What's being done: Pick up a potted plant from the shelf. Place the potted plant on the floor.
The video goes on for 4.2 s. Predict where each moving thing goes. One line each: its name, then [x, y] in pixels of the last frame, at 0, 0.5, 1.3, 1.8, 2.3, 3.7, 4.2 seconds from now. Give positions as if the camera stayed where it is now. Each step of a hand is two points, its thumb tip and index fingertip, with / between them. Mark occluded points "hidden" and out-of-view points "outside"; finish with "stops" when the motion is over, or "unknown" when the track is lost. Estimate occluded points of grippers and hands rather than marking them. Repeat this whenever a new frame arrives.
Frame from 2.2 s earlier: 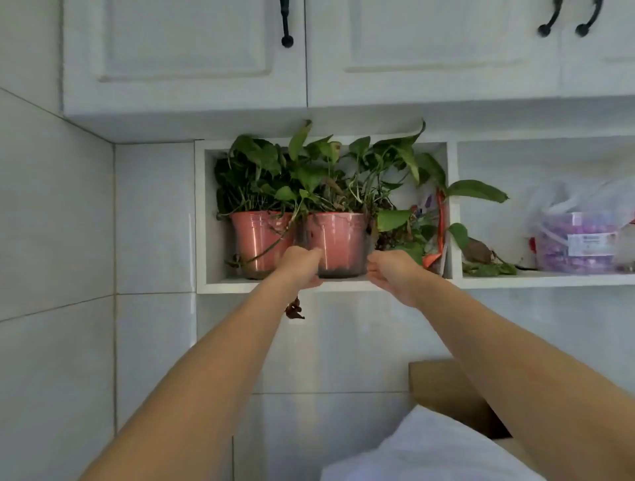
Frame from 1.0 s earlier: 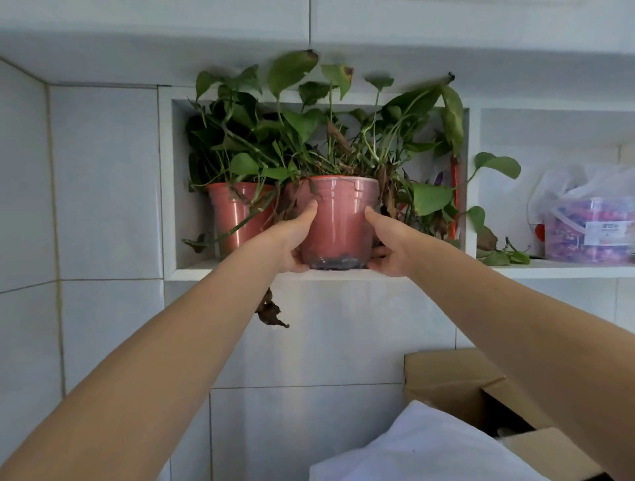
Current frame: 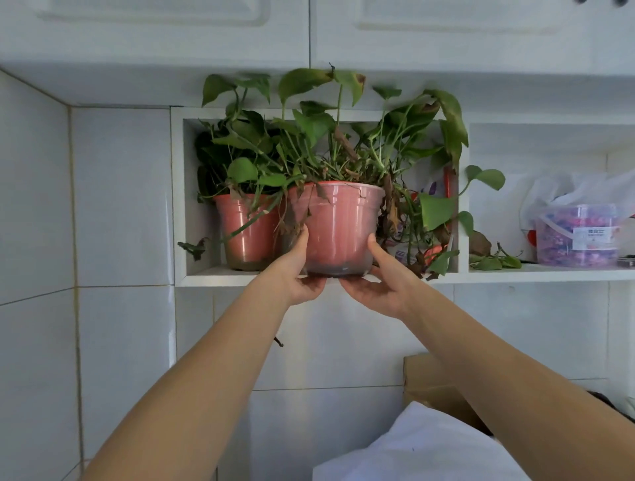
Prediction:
straggly pothos in pink pot: [337, 190] [358, 185] hidden hidden hidden hidden hidden
right hand: [362, 235]/[352, 260] [376, 244]/[355, 265] unknown

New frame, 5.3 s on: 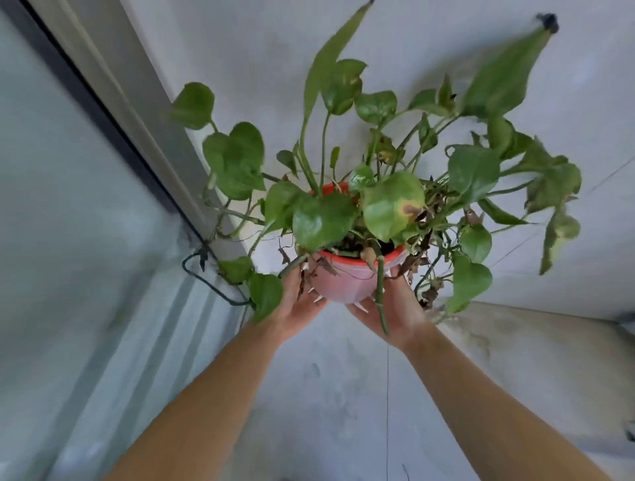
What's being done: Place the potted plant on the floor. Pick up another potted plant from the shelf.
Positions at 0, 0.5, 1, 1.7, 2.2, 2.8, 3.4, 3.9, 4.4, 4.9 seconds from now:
straggly pothos in pink pot: [349, 233] [336, 286] [333, 291] [334, 301] [339, 293] [339, 293] [339, 293] hidden hidden hidden
left hand: [309, 260]/[324, 260] [310, 301]/[318, 304] [315, 317]/[316, 313] [312, 323]/[319, 324] [307, 326]/[324, 326] [396, 424]/[389, 415] unknown
right hand: [376, 259]/[357, 262] [354, 304]/[341, 305] [354, 316]/[351, 314] [352, 323]/[347, 317] [349, 334]/[346, 328] [443, 435]/[441, 426] unknown

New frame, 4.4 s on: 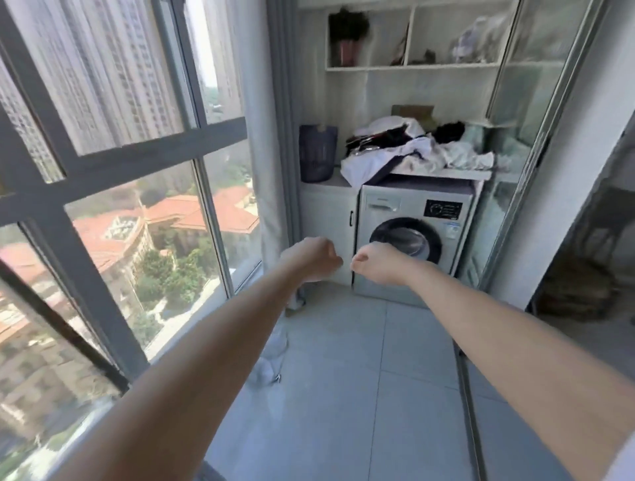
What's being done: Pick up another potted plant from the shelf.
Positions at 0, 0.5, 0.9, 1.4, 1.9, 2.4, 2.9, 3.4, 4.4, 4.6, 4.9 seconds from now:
left hand: [335, 257]/[330, 266] [359, 148]/[357, 154] [357, 113]/[355, 119] [347, 77]/[345, 80] [345, 63]/[345, 66] [339, 51]/[341, 53] [342, 47]/[343, 52] [346, 46]/[343, 51] [341, 54]/[345, 62] stops
right hand: [353, 262]/[363, 269] [377, 154]/[383, 160] [374, 116]/[377, 121] [358, 81]/[361, 84] [355, 62]/[356, 68] [350, 51]/[349, 52] [345, 52]/[348, 54] [351, 48]/[353, 54] [353, 54]/[353, 63] stops

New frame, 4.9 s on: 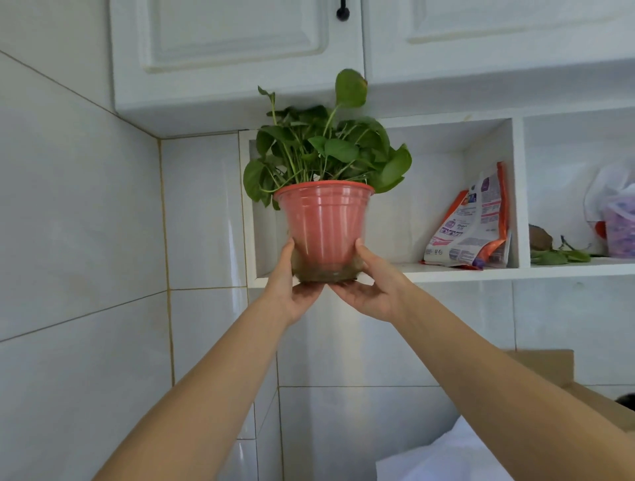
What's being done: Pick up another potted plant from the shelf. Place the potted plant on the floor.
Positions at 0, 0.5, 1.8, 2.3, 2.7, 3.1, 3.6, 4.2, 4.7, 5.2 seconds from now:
compact bushy pothos in pink pot: [324, 185] [414, 212] hidden hidden hidden hidden hidden hidden hidden hidden
left hand: [299, 238]/[313, 261] [349, 296]/[338, 322] unknown
right hand: [349, 241]/[341, 262] [439, 305]/[391, 321] unknown

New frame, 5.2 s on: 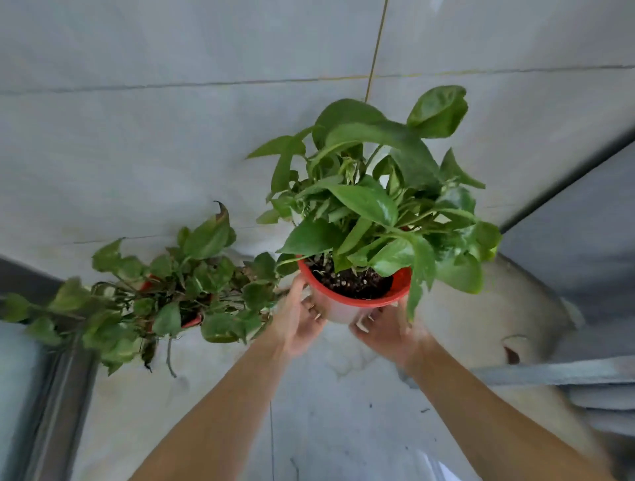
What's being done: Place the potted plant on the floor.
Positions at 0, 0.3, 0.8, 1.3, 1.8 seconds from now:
compact bushy pothos in pink pot: [359, 248] [348, 263] [347, 273] [341, 277] [342, 266]
left hand: [317, 269]/[328, 278] [320, 283]/[326, 288] [318, 286]/[323, 295] [318, 300]/[325, 305] [299, 298]/[319, 300]
right hand: [377, 283]/[363, 294] [362, 288]/[359, 300] [357, 301]/[352, 301] [357, 305]/[351, 306] [367, 309]/[352, 307]

